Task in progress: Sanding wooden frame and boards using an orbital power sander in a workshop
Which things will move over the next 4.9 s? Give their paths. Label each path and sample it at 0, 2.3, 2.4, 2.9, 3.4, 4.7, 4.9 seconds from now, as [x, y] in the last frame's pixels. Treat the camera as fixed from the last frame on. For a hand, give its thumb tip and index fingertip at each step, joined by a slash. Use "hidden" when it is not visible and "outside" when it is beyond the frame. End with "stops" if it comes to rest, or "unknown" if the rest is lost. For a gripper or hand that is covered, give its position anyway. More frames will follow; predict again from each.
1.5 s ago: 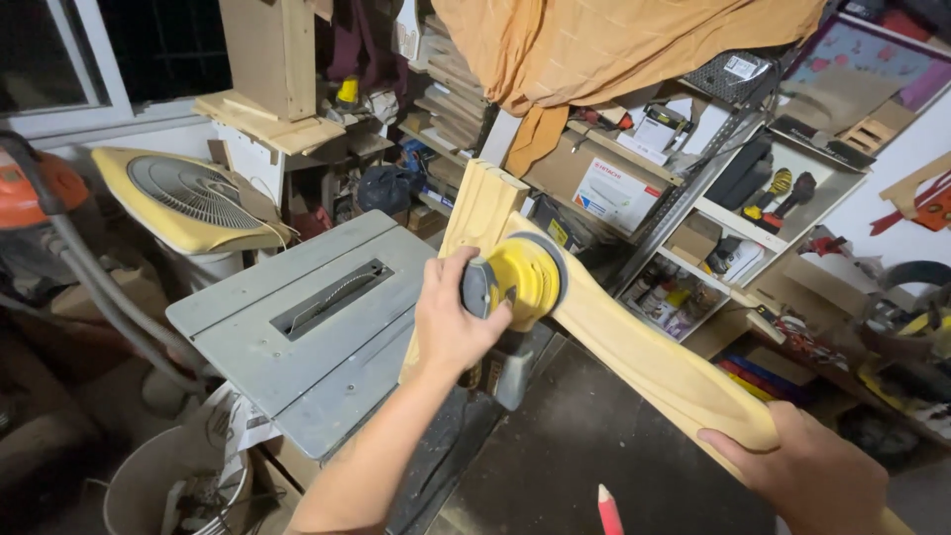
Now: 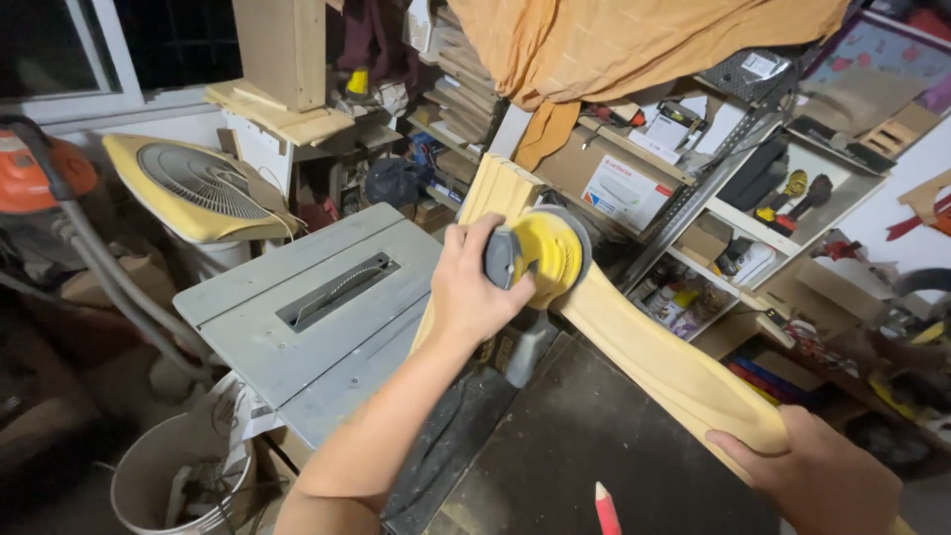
yellow orbital sander: [538, 256] [449, 374] [442, 319] [503, 133] [512, 149] [486, 124] [496, 133]
pine wooden frame: [632, 342] [672, 382] [634, 354] [598, 346] [593, 335] [572, 336] [572, 335]
left hand: [529, 277]/[503, 222] [426, 384]/[409, 321] [424, 341]/[404, 280] [528, 98]/[541, 18] [560, 108]/[556, 82] [531, 89]/[535, 58] [538, 94]/[556, 60]
right hand: [721, 434]/[783, 448] [721, 441]/[768, 451] [721, 448]/[775, 457] [640, 399]/[701, 407] [641, 392]/[710, 422] [648, 413]/[712, 443] [647, 408]/[713, 440]

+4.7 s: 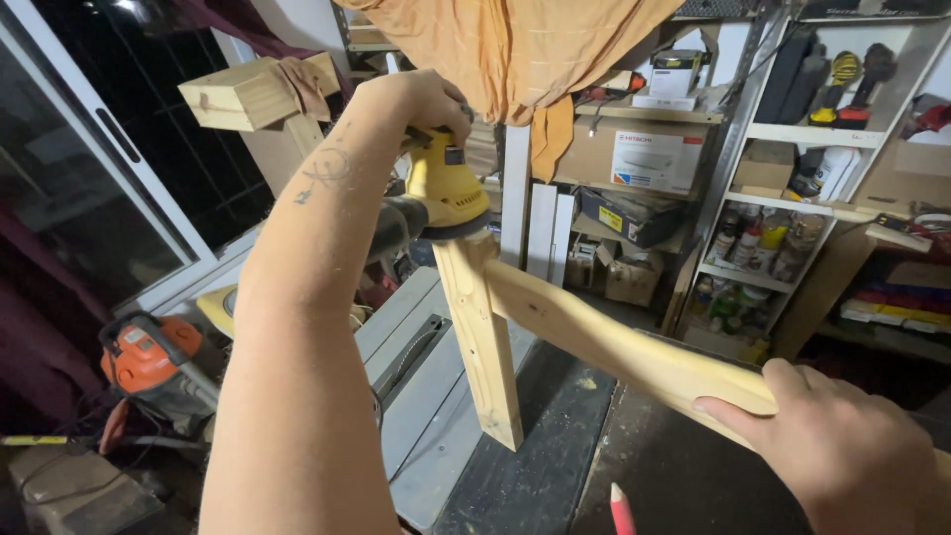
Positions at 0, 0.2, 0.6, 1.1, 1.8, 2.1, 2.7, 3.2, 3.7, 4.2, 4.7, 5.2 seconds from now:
yellow orbital sander: [441, 184] [451, 189] [422, 198] [415, 217] [413, 219] [425, 207] [442, 204] [449, 191] [478, 185] [449, 182] [462, 180] [453, 179]
left hand: [462, 140]/[461, 108] [468, 143]/[479, 102] [421, 152]/[434, 105] [397, 183]/[402, 125] [393, 200]/[385, 137] [404, 194]/[395, 127] [431, 169]/[437, 112] [450, 145]/[458, 101] [502, 140]/[487, 131] [471, 141]/[453, 128] [484, 140]/[469, 130] [476, 138]/[478, 117]
right hand: [710, 400]/[794, 413] [709, 394]/[795, 408] [702, 389]/[792, 402] [694, 383]/[785, 397] [699, 384]/[795, 401] [705, 380]/[797, 399] [694, 382]/[793, 396] [696, 380]/[792, 396] [692, 381]/[780, 405] [700, 395]/[784, 421] [705, 392]/[784, 415] [711, 396]/[793, 410]

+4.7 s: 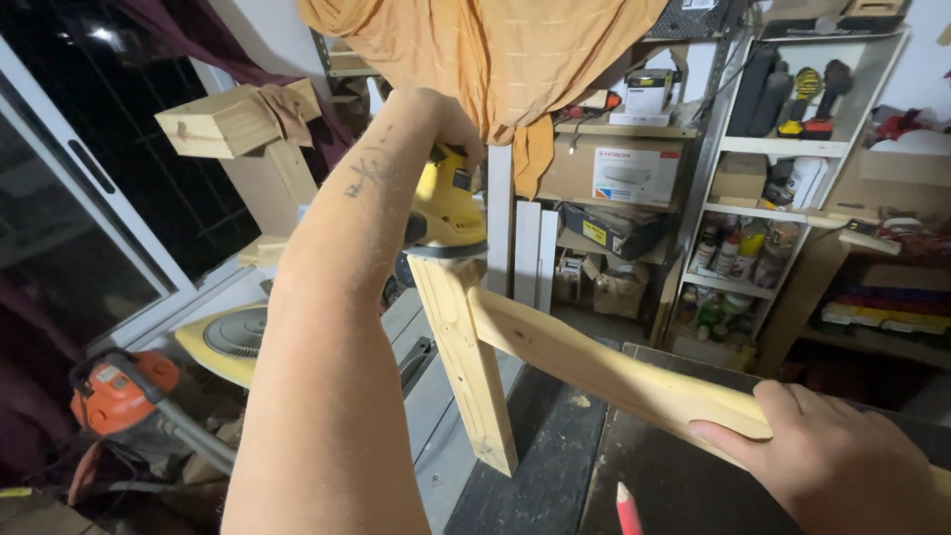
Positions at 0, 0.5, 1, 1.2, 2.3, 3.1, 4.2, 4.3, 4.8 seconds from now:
yellow orbital sander: [447, 207] [438, 206] [417, 214] [425, 217] [449, 245] [482, 243] [401, 236] [378, 241] [299, 447]
pine wooden frame: [587, 366] [588, 362] [592, 361] [592, 358] [603, 356] [613, 368] [600, 369] [597, 367] [602, 393]
left hand: [469, 166]/[453, 156] [460, 164]/[461, 143] [415, 170]/[443, 136] [423, 173]/[444, 132] [428, 226]/[433, 154] [477, 234]/[504, 157] [386, 221]/[385, 152] [364, 235]/[348, 165] [289, 471]/[230, 430]
right hand: [703, 416]/[784, 439] [710, 420]/[793, 432] [708, 416]/[791, 426] [707, 408]/[790, 425] [702, 401]/[794, 415] [686, 406]/[781, 415] [683, 416]/[782, 427] [685, 419]/[784, 430] unknown

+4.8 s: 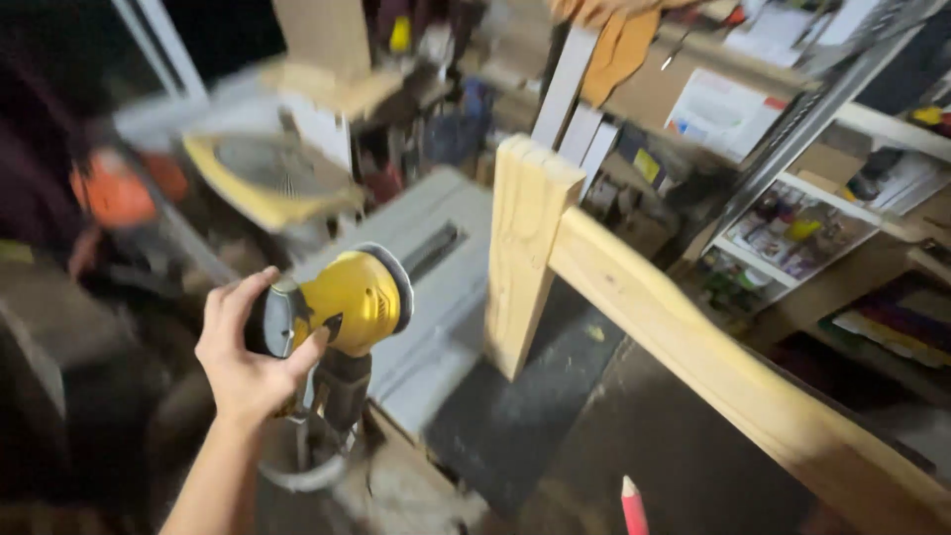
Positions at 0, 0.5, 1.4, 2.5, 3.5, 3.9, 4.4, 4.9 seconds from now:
yellow orbital sander: [339, 305] [239, 470] outside [315, 504] [313, 502] [319, 508] [320, 509] [335, 522]
pine wooden frame: [650, 336] [632, 350] [474, 477] [455, 462] [455, 469] stops
left hand: [324, 325]/[270, 268] [220, 505]/[125, 492] outside [285, 512]/[276, 475] [284, 513]/[271, 477] [289, 523]/[269, 486] [292, 528]/[272, 493] outside/[296, 508]

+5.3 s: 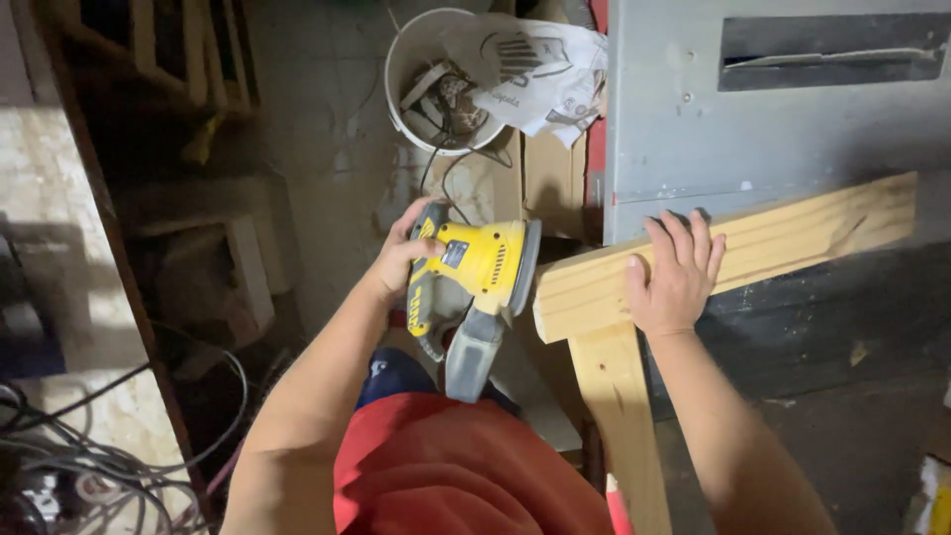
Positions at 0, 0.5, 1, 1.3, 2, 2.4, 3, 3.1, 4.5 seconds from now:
yellow orbital sander: [473, 259] [474, 247] [498, 239] [514, 232] [502, 243] [472, 254] [463, 305] [465, 311] [493, 233]
left hand: [442, 250]/[445, 203] [447, 239]/[456, 189] [480, 227]/[503, 170] [504, 210]/[533, 165] [490, 221]/[515, 170] [453, 244]/[465, 182] [442, 319]/[419, 263] [445, 327]/[420, 270] [482, 214]/[502, 173]

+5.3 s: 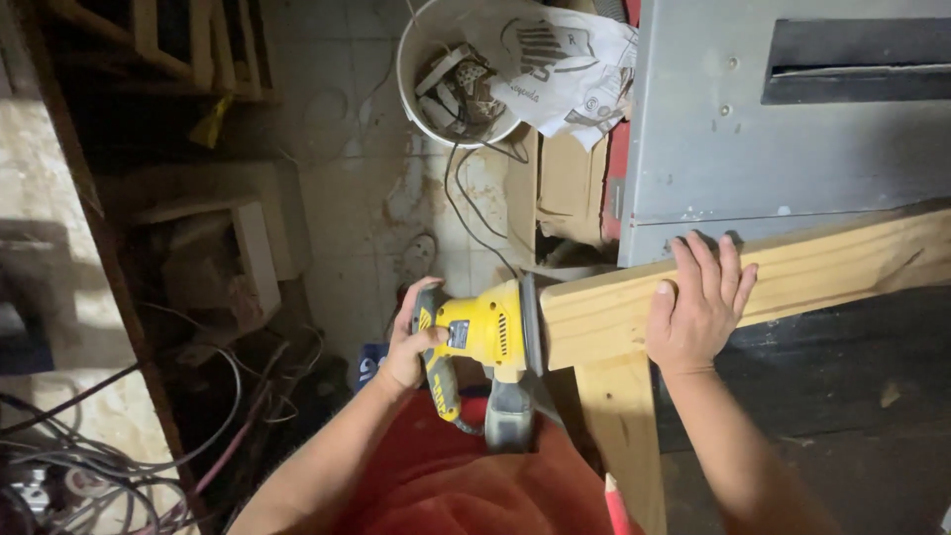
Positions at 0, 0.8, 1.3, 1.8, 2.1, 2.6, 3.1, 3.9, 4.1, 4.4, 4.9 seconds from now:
yellow orbital sander: [475, 330] [486, 263] [539, 237] [507, 252] [483, 273] [478, 319] [493, 358] [480, 301] [494, 262] [522, 240] [527, 238]
left hand: [449, 335]/[440, 280] [466, 252]/[485, 197] [548, 206]/[578, 173] [500, 239]/[532, 193] [471, 267]/[496, 213] [451, 323]/[436, 269] [470, 370]/[444, 316] [452, 307]/[437, 246] [482, 255]/[509, 197] [526, 204]/[547, 172] [533, 217]/[557, 184]

